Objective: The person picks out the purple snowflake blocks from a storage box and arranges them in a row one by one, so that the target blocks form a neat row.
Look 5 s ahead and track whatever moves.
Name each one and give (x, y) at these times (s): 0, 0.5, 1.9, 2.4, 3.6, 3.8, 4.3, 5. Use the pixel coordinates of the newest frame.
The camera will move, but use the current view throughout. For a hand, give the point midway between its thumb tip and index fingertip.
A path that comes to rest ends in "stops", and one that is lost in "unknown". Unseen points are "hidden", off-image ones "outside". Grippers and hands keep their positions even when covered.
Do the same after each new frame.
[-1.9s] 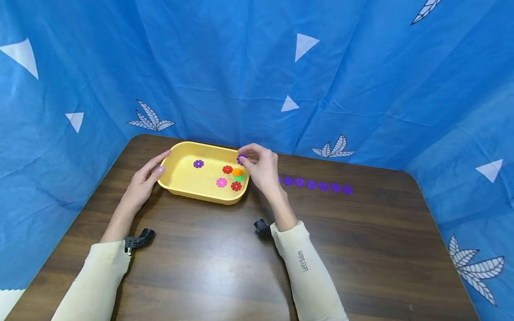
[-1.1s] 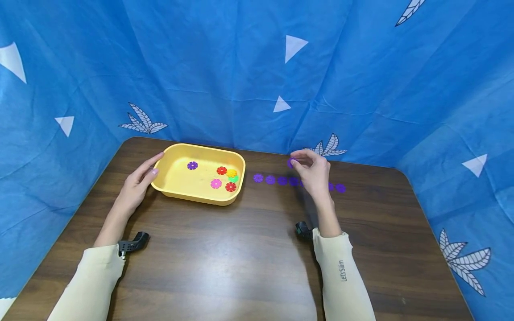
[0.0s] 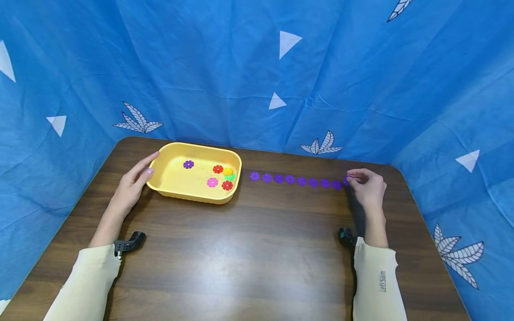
purple snowflake block: (189, 164) (189, 164) (189, 164) (189, 164) (189, 164) (189, 164) (189, 164) (196, 178)
right hand: (350, 174) (352, 180) (329, 159) (294, 151) (226, 143) (210, 146) (186, 168) (193, 179)

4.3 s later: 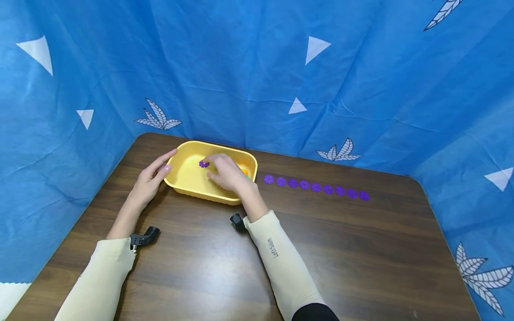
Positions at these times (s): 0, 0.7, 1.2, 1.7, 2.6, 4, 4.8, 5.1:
purple snowflake block: (204, 163) (211, 178) (212, 178) (212, 178) (250, 162) (343, 183) (381, 199) (380, 199)
right hand: (202, 168) (208, 178) (208, 180) (208, 177) (250, 159) (347, 178) (387, 194) (385, 194)

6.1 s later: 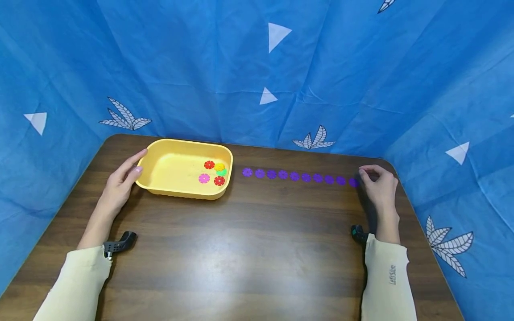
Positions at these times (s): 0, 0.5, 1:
right hand: (364, 168) (360, 171) (364, 180)

